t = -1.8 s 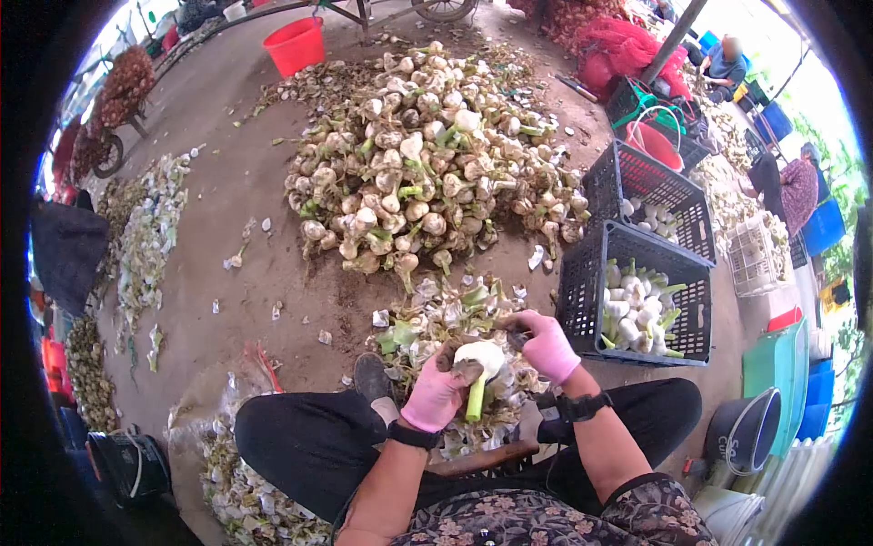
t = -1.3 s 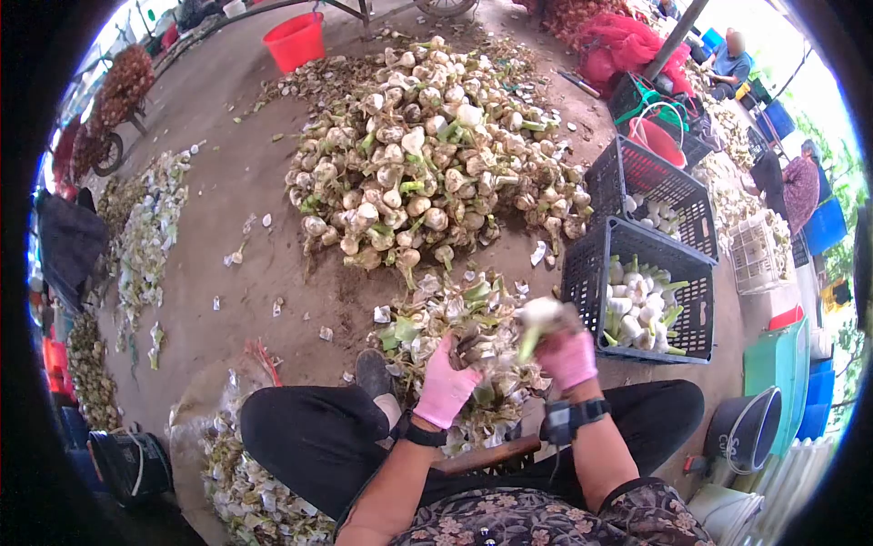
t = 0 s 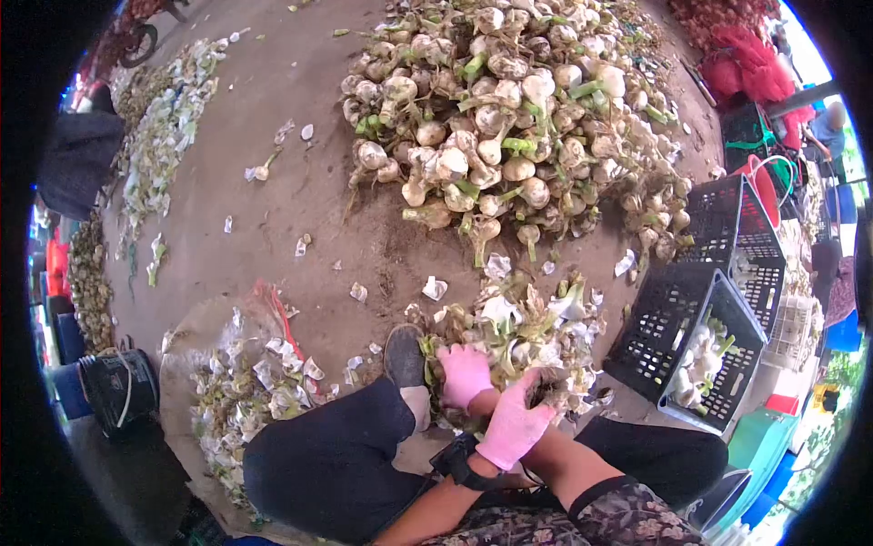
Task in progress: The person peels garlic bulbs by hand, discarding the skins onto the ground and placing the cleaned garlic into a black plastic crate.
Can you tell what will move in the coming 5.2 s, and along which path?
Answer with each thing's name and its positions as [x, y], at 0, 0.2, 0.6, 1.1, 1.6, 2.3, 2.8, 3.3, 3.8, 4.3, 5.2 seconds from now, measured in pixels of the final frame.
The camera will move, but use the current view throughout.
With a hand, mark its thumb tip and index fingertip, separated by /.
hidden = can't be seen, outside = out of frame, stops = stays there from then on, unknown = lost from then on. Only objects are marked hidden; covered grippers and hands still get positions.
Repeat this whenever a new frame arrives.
garlic bulb with leafy green stem: hidden [463, 339] [547, 375] [562, 400] [538, 385] [548, 416] [550, 413] [551, 409] [556, 413] [562, 420] [558, 408]
small peeling knife: hidden hidden hidden hidden hidden [568, 409] [576, 407] [586, 404] [590, 416] [594, 428] [594, 432]
left hand: [560, 405]/[545, 368] [546, 398]/[541, 369] [546, 395]/[528, 354] [556, 427]/[544, 375] [512, 390]/[520, 371] [561, 440]/[549, 403] [563, 442]/[548, 400] [541, 419]/[550, 394] [551, 437]/[543, 388] [566, 439]/[559, 399] [555, 429]/[547, 385]
right hand: [451, 378]/[444, 352] [460, 353]/[465, 338] [556, 394]/[563, 354] [591, 421]/[583, 401] [556, 394]/[557, 374] [550, 410]/[560, 381] [563, 410]/[568, 395] [576, 408]/[571, 389] [605, 368]/[608, 347] [596, 434]/[589, 413] [591, 430]/[593, 396]

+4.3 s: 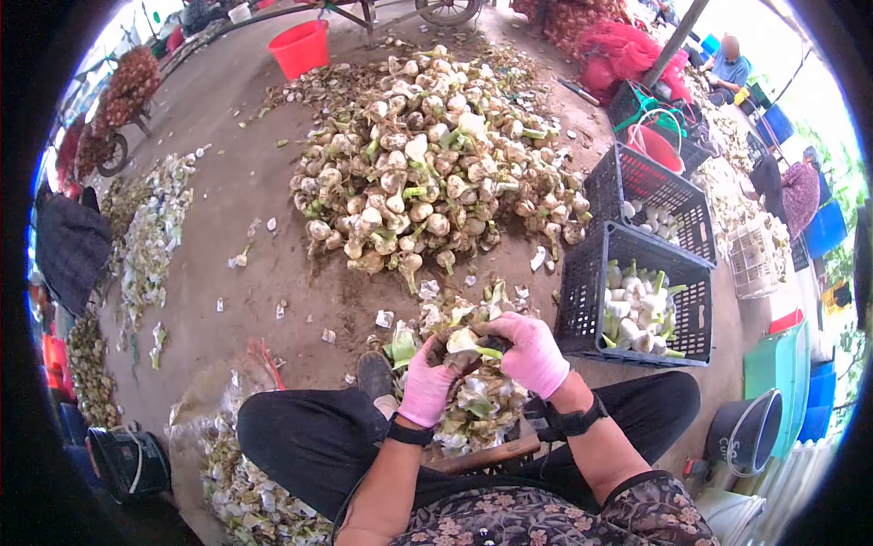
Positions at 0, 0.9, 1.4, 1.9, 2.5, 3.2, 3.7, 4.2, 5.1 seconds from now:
garlic bulb with leafy green stem: [462, 343] [468, 346] [630, 287] hidden hidden hidden hidden hidden hidden
small garlic bulb with short stem: hidden hidden hidden hidden [449, 315] [452, 333] [460, 336] [457, 336] [468, 337]
small peeling knife: [491, 343] [502, 354] hidden hidden [476, 311] [477, 332] [489, 331] [491, 341] [512, 305]
left hand: [469, 355]/[460, 333] [468, 359]/[456, 332] [463, 356]/[452, 339] [470, 338]/[456, 328] [447, 348]/[428, 310] [466, 353]/[442, 319] [472, 352]/[458, 321] [444, 339]/[456, 330] [468, 359]/[458, 331]
right hand: [498, 350]/[478, 329] [500, 354]/[483, 321] [630, 288]/[622, 285] [501, 242]/[493, 230] [472, 308]/[467, 305] [463, 328]/[459, 317] [476, 329]/[476, 323] [475, 337]/[472, 326] [515, 317]/[505, 299]

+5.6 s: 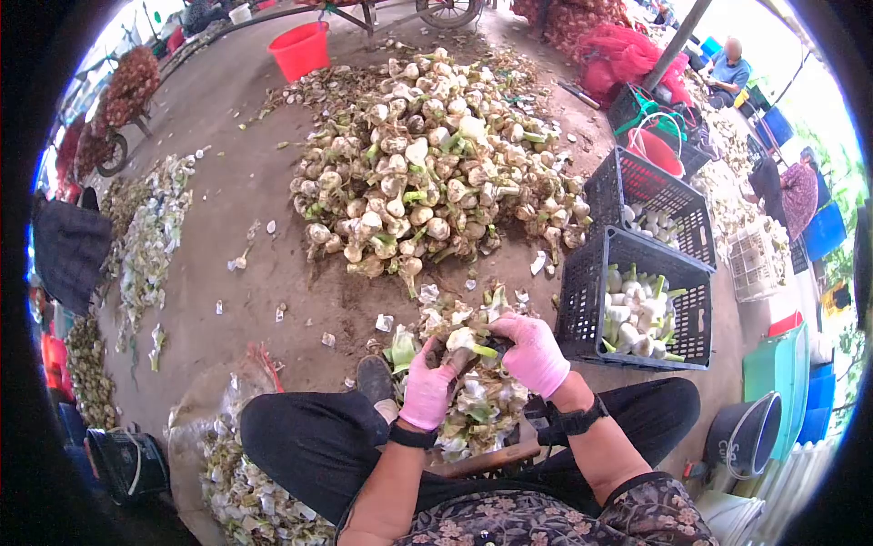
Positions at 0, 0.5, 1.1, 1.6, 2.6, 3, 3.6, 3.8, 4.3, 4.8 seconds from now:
small garlic bulb with short stem: [461, 343] [470, 354] [474, 346] [660, 224] hidden hidden hidden hidden hidden hidden
garlic bulb with green stem: hidden hidden hidden hidden [468, 285] [476, 327] [469, 338] [472, 340] [464, 340] [481, 349]
small peeling knife: [495, 343] [491, 342] hidden hidden [499, 283] [502, 300] [508, 335] [512, 337] [509, 338] [524, 324]
left hand: [462, 358]/[456, 334] [455, 352]/[470, 343] [468, 350]/[467, 340] [461, 356]/[457, 342] [457, 342]/[435, 309] [488, 353]/[466, 310] [474, 355]/[460, 321] [460, 344]/[468, 324] [460, 345]/[455, 326] [486, 374]/[473, 331]
right hand: [500, 347]/[484, 330] [494, 336]/[494, 321] [504, 360]/[482, 314] [635, 233]/[633, 215] [488, 288]/[484, 276] [499, 313]/[491, 291] [498, 333]/[497, 327] [506, 341]/[498, 317] [498, 337]/[495, 320] [515, 324]/[510, 289]

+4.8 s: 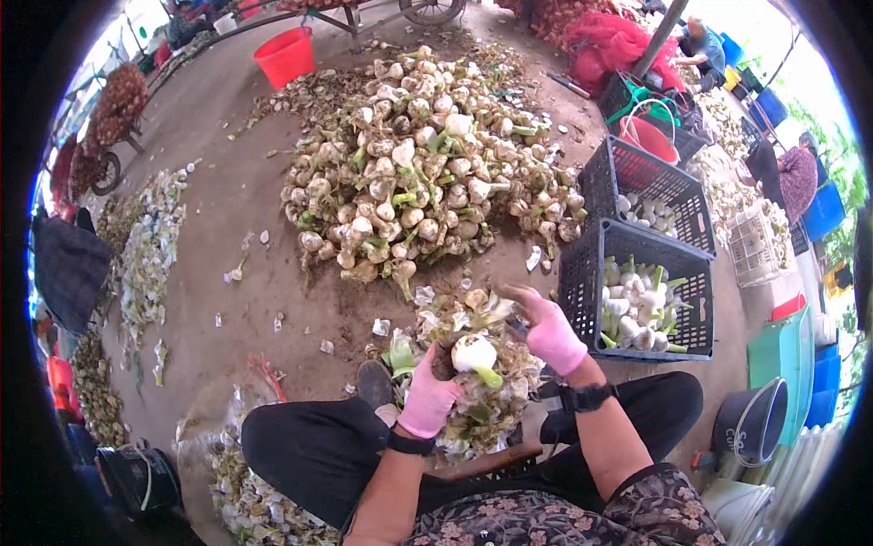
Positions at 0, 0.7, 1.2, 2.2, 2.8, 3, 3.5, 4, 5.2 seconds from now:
small garlic bulb with long green stem: hidden hidden hidden hidden [449, 320] [455, 330] [447, 338] [454, 339] [463, 349]
small peeling knife: [517, 326] [494, 348] hidden hidden [472, 323] [477, 328] [473, 331] [481, 335] hidden
left hand: [479, 379]/[465, 336] [460, 355]/[470, 337] [452, 352]/[461, 335] [462, 345]/[451, 337] [450, 348]/[425, 315] [455, 355]/[439, 319] [460, 355]/[436, 327] [464, 352]/[447, 326] [449, 351]/[458, 333]
right hand: [508, 326]/[501, 291] [495, 338]/[490, 324] [513, 352]/[497, 329] [450, 231]/[432, 214] [462, 308]/[458, 307] [470, 317]/[464, 314] [460, 331]/[458, 324] [465, 333]/[462, 322] [494, 321]/[489, 307]

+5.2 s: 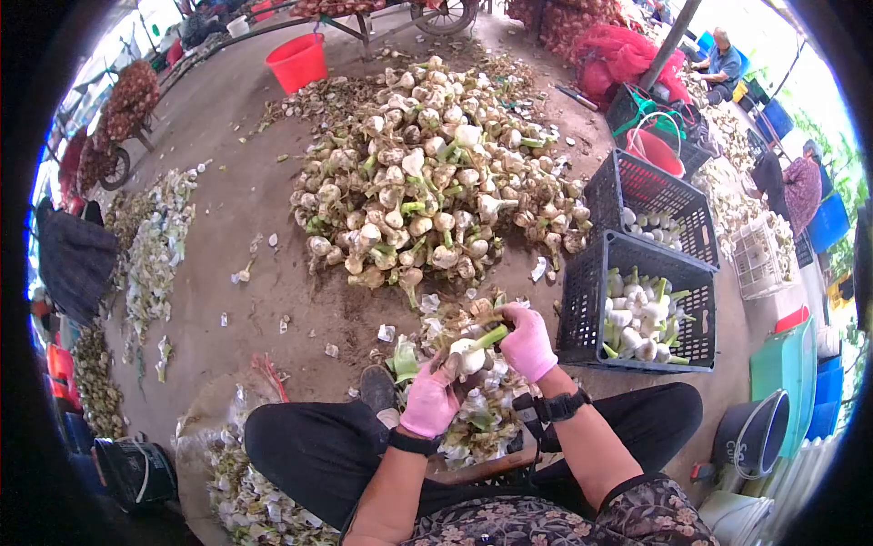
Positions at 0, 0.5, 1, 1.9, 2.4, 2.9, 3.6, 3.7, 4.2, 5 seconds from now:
small garlic bulb with long green stem: [467, 355] [464, 349] [462, 347] [455, 347] [459, 352] [455, 358] [442, 356] [443, 356] [455, 356] [453, 358]
left hand: [453, 356]/[462, 340] [455, 351]/[462, 328] [465, 369]/[443, 335] [442, 354]/[450, 337] [447, 359]/[461, 344] [436, 356]/[464, 356] [454, 370]/[436, 339] [452, 374]/[438, 343] [455, 370]/[448, 343] [447, 374]/[454, 352]
right hand: [498, 329]/[493, 315] [496, 353]/[495, 324] [476, 333]/[470, 323] [468, 343]/[468, 344] [482, 341]/[469, 326] [468, 352]/[465, 340] [484, 360]/[474, 343] [487, 356]/[476, 340] [494, 360]/[474, 330] [482, 361]/[474, 345]

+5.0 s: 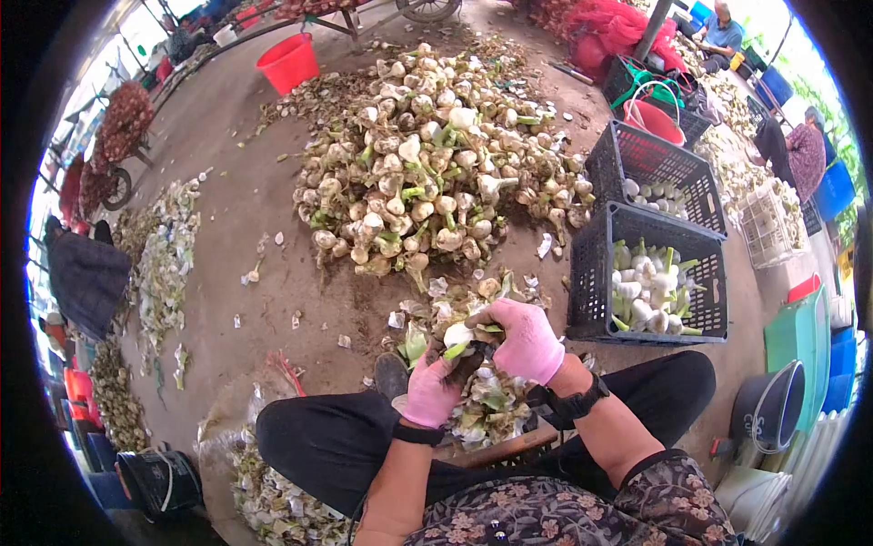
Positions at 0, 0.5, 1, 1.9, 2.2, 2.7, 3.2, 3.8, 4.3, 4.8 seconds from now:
small garlic bulb with long green stem: [458, 337] [468, 342] [462, 344] [476, 341] [491, 331] [519, 317] [694, 177] hidden hidden hidden
small peeling knife: [487, 333] [502, 350] [482, 354] [530, 316] [522, 329] hidden hidden hidden hidden hidden
left hand: [453, 354]/[460, 332] [467, 356]/[467, 331] [458, 350]/[467, 338] [466, 345]/[460, 327] [500, 342]/[483, 315] [526, 323]/[503, 298] [520, 310]/[512, 298] [523, 319]/[516, 306] [523, 327]/[516, 312] [546, 320]/[530, 299]
right hand: [487, 339]/[477, 322] [501, 343]/[481, 321] [503, 356]/[486, 341] [528, 320]/[511, 293] [516, 325]/[510, 298] [543, 337]/[523, 293] [673, 219]/[670, 209] [648, 272]/[647, 267] [623, 271]/[622, 265] [563, 336]/[541, 310]

